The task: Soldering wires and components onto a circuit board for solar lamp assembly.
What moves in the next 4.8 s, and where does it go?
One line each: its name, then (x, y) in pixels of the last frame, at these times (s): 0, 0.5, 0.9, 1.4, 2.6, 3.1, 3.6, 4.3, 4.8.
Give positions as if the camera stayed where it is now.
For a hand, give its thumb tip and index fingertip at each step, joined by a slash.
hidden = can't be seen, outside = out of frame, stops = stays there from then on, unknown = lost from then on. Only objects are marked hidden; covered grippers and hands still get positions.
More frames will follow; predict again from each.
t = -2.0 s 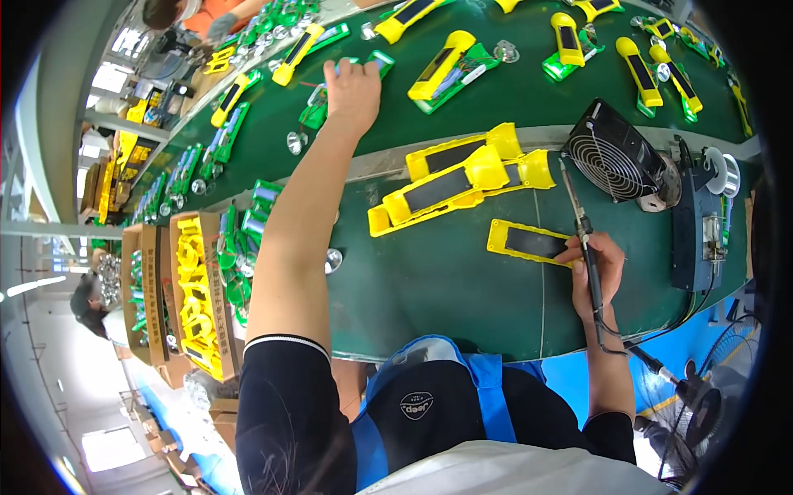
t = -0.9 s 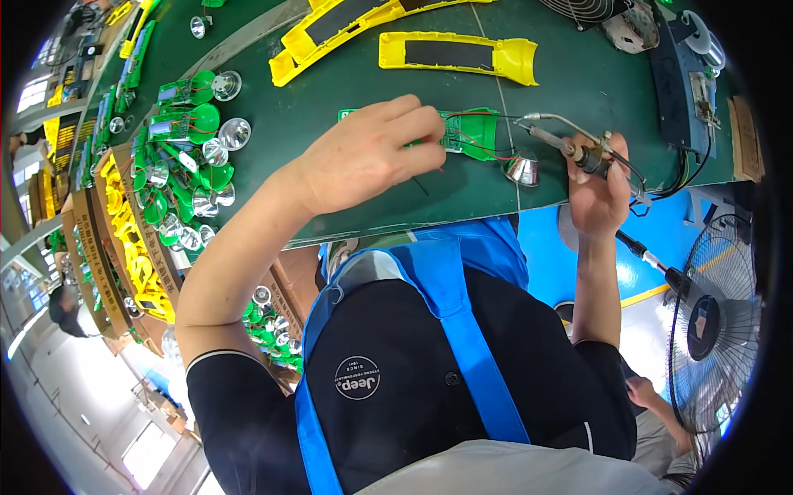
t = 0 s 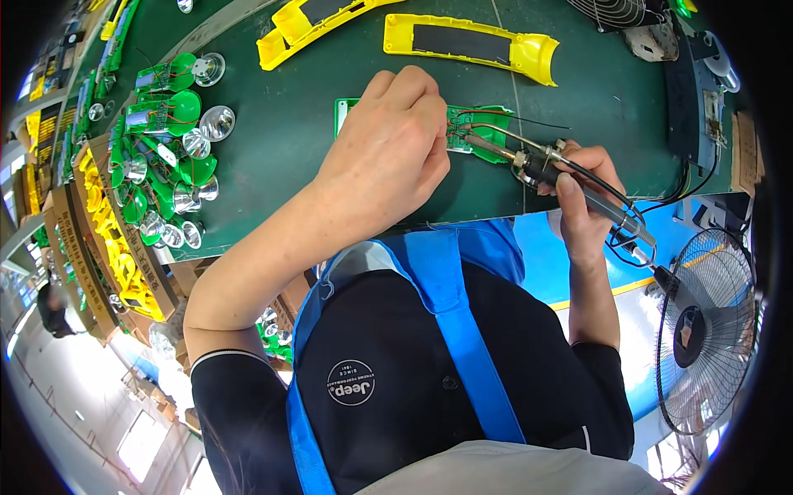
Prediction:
soldering iron with solder feed tube: (554, 176) (563, 169) (603, 139) (577, 61) (561, 110) (573, 116) (575, 108) (608, 95) (587, 64)
yellow lamp cover with solar panel: (468, 45) (468, 45) (468, 45) (470, 41) (477, 94) (477, 94) (477, 94) (477, 94) (489, 94)
left hand: (427, 141)/(431, 131) (427, 141)/(431, 131) (428, 140)/(431, 130) (494, 117)/(494, 106) (431, 101)/(433, 95) (432, 100)/(432, 96) (432, 98)/(432, 94) (443, 133)/(452, 122) (448, 128)/(452, 117)
right hand: (561, 174)/(561, 164) (585, 176)/(577, 158) (627, 163)/(618, 134) (573, 64)/(587, 43) (560, 97)/(557, 96) (579, 108)/(573, 103) (597, 109)/(583, 100) (638, 120)/(624, 92) (613, 80)/(595, 54)

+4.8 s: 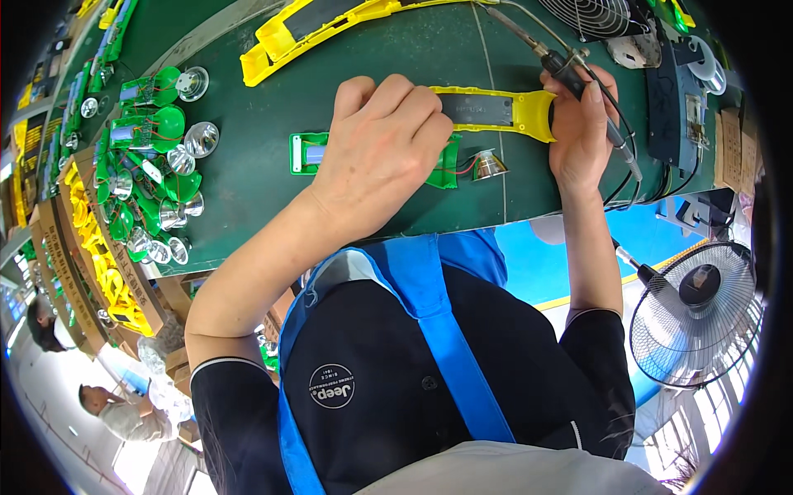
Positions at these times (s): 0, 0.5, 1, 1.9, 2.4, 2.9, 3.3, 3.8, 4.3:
soldering iron with solder feed tube: (566, 74) (574, 103) (561, 125) (578, 134) (581, 122) (588, 120) (558, 136) (536, 152) (538, 159)
yellow lamp cover with solar panel: (468, 109) (455, 120) (466, 122) (466, 122) (469, 123) (430, 113) stops
left hand: (428, 142)/(432, 132) (442, 127)/(446, 125) (445, 122)/(443, 124) (446, 118)/(440, 121) (440, 119)/(431, 125) (368, 214)/(383, 201) (398, 171)/(404, 167) (404, 170)/(407, 165) (408, 170)/(408, 165)
right hand: (592, 90)/(575, 64) (601, 108)/(579, 91) (564, 113)/(559, 114) (594, 125)/(580, 121) (608, 124)/(590, 113) (619, 130)/(598, 116) (581, 134)/(564, 124) (541, 135)/(537, 138) (544, 148)/(540, 145)

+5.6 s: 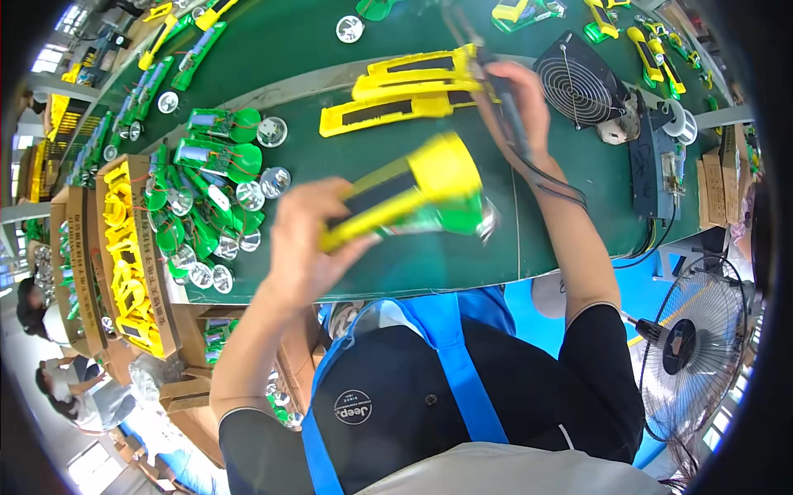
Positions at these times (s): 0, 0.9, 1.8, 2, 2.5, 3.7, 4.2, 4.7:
soldering iron with solder feed tube: (504, 93) (554, 181) (604, 192) (598, 233) (548, 227) (581, 207) (576, 178) (532, 173)
green lamp body with battery, circuit board and reflector: (421, 219) (411, 24) hidden hidden hidden hidden hidden hidden
yellow lamp cover with solar panel: (394, 189) (404, 8) hidden hidden hidden hidden hidden hidden
green lamp body with battery, circuit board and reflector: hidden outside (447, 194) (474, 194) (428, 214) stops
yellow lamp cover with solar panel: (456, 97) (504, 145) (467, 145) (467, 145) (467, 145) (467, 145) (467, 145) (471, 156)
left hand: (369, 234)/(343, 210) outside (448, 239)/(437, 175) (450, 211)/(470, 198) (446, 207)/(455, 201) (447, 208)/(454, 200) (502, 219)/(507, 208) (438, 169)/(437, 167)
right hand: (474, 95)/(492, 67) (543, 195)/(551, 184) (602, 223)/(617, 193) (616, 254)/(611, 229) (555, 224)/(552, 217) (593, 223)/(594, 203) (583, 190)/(585, 173) (520, 175)/(529, 155)

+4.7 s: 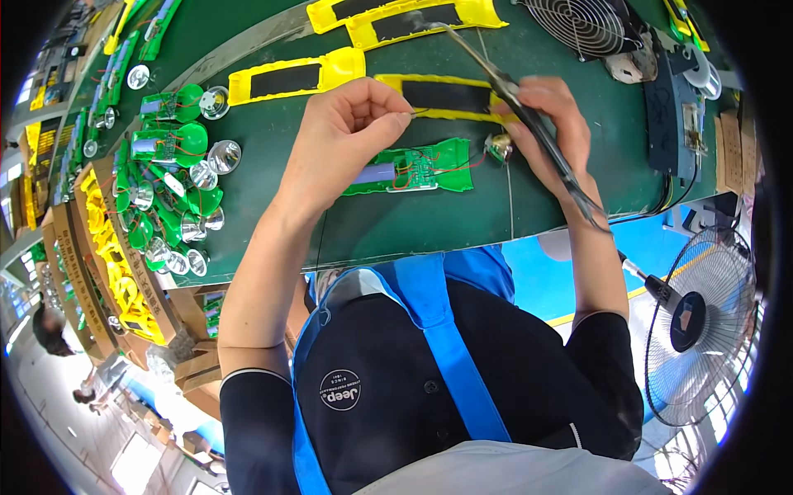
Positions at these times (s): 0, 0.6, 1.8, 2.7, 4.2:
soldering iron with solder feed tube: (527, 115) (542, 126) (548, 127) (553, 122) (561, 139)
yellow lamp cover with solar panel: (449, 97) (465, 119) stops
left hand: (404, 116)/(404, 114) (416, 112)/(412, 108) (416, 114)/(411, 112) (418, 111)/(419, 101) (451, 133)/(445, 136)
right hand: (512, 117)/(522, 93) (542, 113)/(538, 114) (563, 124)/(554, 117) (574, 130)/(562, 115) (562, 127)/(560, 130)

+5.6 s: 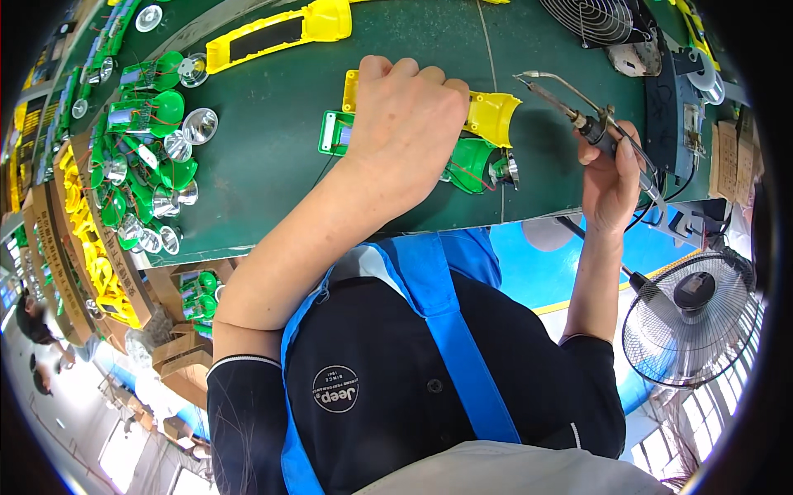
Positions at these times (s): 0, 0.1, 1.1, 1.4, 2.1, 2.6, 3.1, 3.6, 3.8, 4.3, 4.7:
soldering iron with solder feed tube: (598, 135) (597, 130) (563, 149) (548, 147) (542, 159) (554, 152) (550, 43) (566, 68) (555, 71) (544, 68) (538, 54)
green lamp body with battery, circuit board and reflector: (454, 162) (454, 162) (454, 162) (454, 162) (454, 162) (454, 162) (454, 162) outside outside outside hidden
yellow lamp cover with solar panel: (472, 113) (471, 112) (433, 100) (433, 100) (433, 100) (433, 100) (432, 126) outside outside outside hidden
green lamp body with battery, circuit board and reflector: hidden hidden hidden hidden hidden hidden hidden hidden hidden outside (339, 143)
yellow lamp cover with solar panel: outside outside outside outside outside outside outside (485, 47) (479, 43) (469, 45) (450, 38)
left hand: (445, 105)/(438, 110) (440, 110)/(440, 110) (406, 154)/(421, 145) (413, 158)/(414, 159) (411, 158)/(412, 156) (411, 153)/(410, 152) (406, 144)/(415, 106) (306, 12)/outside outside outside (352, 145)/(334, 74)
right hand: (625, 141)/(603, 127) (627, 136)/(604, 122) (582, 148)/(565, 139) (562, 132)/(551, 136) (545, 146)/(543, 142) (570, 138)/(562, 139) (532, 60)/(559, 24) (544, 71)/(566, 46) (534, 74)/(557, 51) (525, 87)/(544, 55) (525, 67)/(539, 33)

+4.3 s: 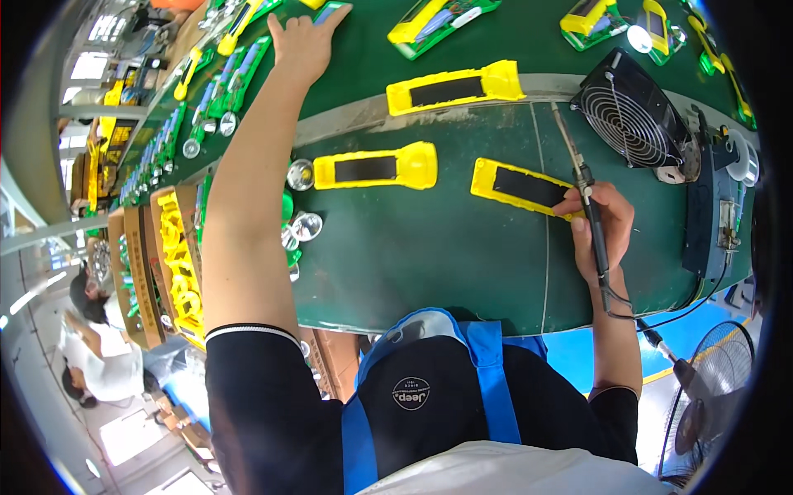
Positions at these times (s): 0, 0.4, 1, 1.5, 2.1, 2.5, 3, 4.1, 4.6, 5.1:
soldering iron with solder feed tube: (589, 204) (585, 192) (623, 288) (593, 294) (583, 297) (594, 292) (624, 244) (590, 237) (585, 238) (602, 238)
green lamp body with battery, circuit board and reflector: (325, 17) (422, 271) (519, 256) stops
yellow lamp cover with solar panel: (529, 188) (514, 183) stops
left hand: (321, 36)/(343, 10) (431, 278)/(424, 209) (500, 272)/(511, 267) (497, 258)/(500, 256) (496, 259)/(498, 251) (493, 255)/(498, 255) (483, 265)/(480, 260) (491, 222)/(486, 219) stops
right hand: (571, 221)/(590, 192) (573, 205)/(587, 172) (644, 297)/(633, 288) (602, 293)/(600, 282) (584, 298)/(591, 287) (604, 299)/(603, 282) (623, 267)/(639, 237) (591, 225)/(590, 225) (582, 229)/(583, 227) (613, 236)/(606, 226)

